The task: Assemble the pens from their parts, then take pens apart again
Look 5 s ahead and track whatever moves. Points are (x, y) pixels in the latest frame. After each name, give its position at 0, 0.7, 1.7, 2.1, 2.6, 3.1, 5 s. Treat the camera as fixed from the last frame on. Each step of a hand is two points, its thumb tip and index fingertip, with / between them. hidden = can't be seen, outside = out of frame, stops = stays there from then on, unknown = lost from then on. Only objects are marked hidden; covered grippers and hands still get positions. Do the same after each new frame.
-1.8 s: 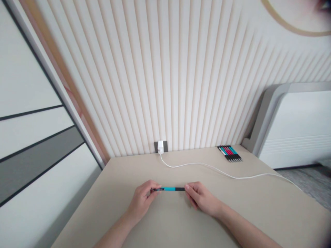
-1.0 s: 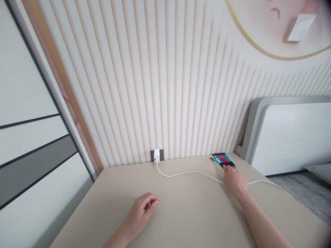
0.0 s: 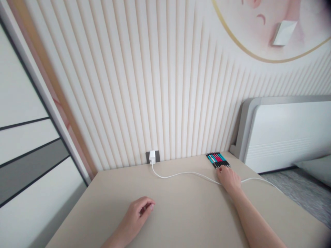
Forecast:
left hand: (154, 205)/(155, 209) (155, 208)/(157, 212) (156, 223)/(150, 234) stops
right hand: (219, 169)/(220, 173) (219, 169)/(221, 173) (173, 205)/(178, 214) (177, 203)/(184, 211) (177, 201)/(185, 209) (177, 201)/(184, 210) (215, 162)/(216, 158)

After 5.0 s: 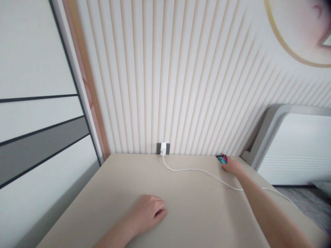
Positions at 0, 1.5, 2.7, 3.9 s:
bunch of teal and pink pens: (223, 159) (155, 176) (155, 168) (159, 169)
left hand: (164, 211)/(158, 217) (150, 188)/(161, 175) (155, 193)/(161, 185) (165, 202)/(168, 200)
right hand: (224, 165)/(226, 161) (161, 186)/(154, 177) (162, 175)/(158, 169) (178, 193)/(179, 209)

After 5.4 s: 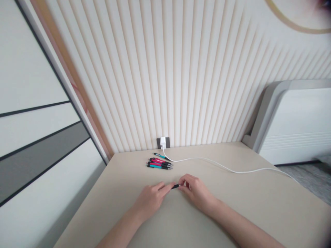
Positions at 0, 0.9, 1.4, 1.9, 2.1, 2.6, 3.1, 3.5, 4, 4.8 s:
teal pen barrel with black clip: (168, 189) (164, 185) (164, 186) (161, 180) (161, 180) (160, 180) (163, 182) (164, 183) (167, 188) (166, 187)
black pen grip section: (175, 186) (173, 181) (173, 182) (168, 173) (168, 173) (168, 173) (171, 177) (172, 179) (174, 187) (173, 186)
small silver pen tip: (183, 185) (192, 171) (195, 172) (195, 175) stops
left hand: (165, 192)/(174, 183) (162, 187)/(172, 179) (164, 188)/(172, 179) (160, 182)/(167, 171) (160, 181)/(166, 172) (160, 182)/(166, 172) (162, 185)/(170, 175) (163, 185)/(171, 177) (167, 190)/(169, 188) (167, 190)/(170, 187)
right hand: (181, 186)/(180, 187) (196, 173)/(192, 174) (200, 174)/(194, 170) (164, 184)/(163, 183) (161, 178)/(159, 174) (163, 178)/(161, 176) (196, 175)/(193, 170) (202, 174)/(196, 170) (177, 185)/(175, 190) (173, 189)/(171, 187)

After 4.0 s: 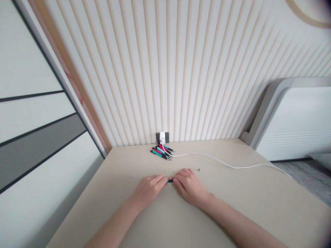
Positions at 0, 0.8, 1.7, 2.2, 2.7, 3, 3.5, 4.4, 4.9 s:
teal pen barrel with black clip: (165, 182) (164, 181) (164, 182) (167, 174) stops
black pen grip section: (172, 180) (172, 180) (173, 181) (179, 173) (179, 172) (178, 173) (180, 171) stops
left hand: (165, 184)/(168, 181) (166, 184)/(168, 181) (166, 185)/(170, 179) (162, 177)/(162, 176) (161, 176)/(161, 176) stops
right hand: (176, 179)/(174, 183) (172, 182)/(169, 181) (175, 179)/(177, 185) (182, 170)/(181, 176) (180, 173)/(177, 173) stops

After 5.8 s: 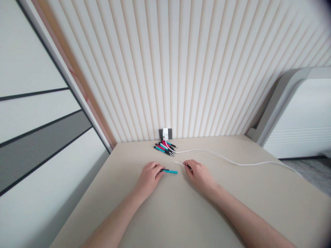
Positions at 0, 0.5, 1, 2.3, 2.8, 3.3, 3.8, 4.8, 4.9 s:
teal pen barrel with black clip: (169, 172) (162, 167) stops
black pen grip section: (189, 167) (185, 170) (181, 174) (188, 168) (181, 175) (187, 168) (190, 165) stops
white ink refill: (179, 163) (177, 167) (173, 174) (172, 172) (172, 173) (172, 173) (172, 173) (176, 174) (176, 176)
small metal spring: hidden hidden hidden (183, 168) (173, 175) (171, 174) (175, 181) (178, 185) (176, 181)
left hand: (164, 172)/(166, 170) (158, 170)/(159, 171) (166, 174)/(169, 171) (173, 183)/(175, 180) (173, 180)/(174, 178) (170, 176)/(169, 178) (173, 183)/(175, 184) (176, 186)/(179, 187) (174, 183)/(176, 183)
right hand: (187, 166)/(183, 167) (185, 170)/(180, 171) (181, 174)/(177, 175) (186, 169)/(182, 167) (178, 176)/(175, 176) (182, 169)/(179, 170) (189, 169)/(187, 167) (190, 165)/(190, 168) (189, 165)/(188, 165)

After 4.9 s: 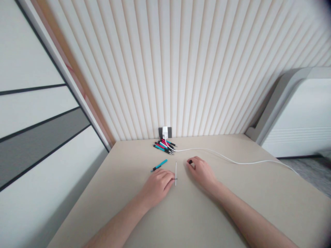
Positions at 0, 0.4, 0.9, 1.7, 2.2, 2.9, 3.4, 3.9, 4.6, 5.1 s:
small metal spring: (176, 179) (168, 172) (167, 170) hidden hidden hidden hidden hidden (169, 171) (169, 171)
left hand: (174, 181)/(176, 181) (165, 175)/(167, 176) (166, 173)/(166, 175) (168, 175)/(171, 176) (173, 182)/(179, 180) (174, 185)/(182, 185) (175, 186)/(183, 185) (174, 185)/(183, 183) (165, 173)/(168, 173) (169, 177)/(172, 178)
right hand: (189, 163)/(187, 163) (187, 166)/(187, 157) (174, 178)/(172, 179) (194, 166)/(192, 168) (204, 158)/(203, 158) (202, 164)/(198, 160) (189, 170)/(184, 160) (197, 170)/(190, 159) (199, 172)/(191, 160) (181, 178)/(175, 173)

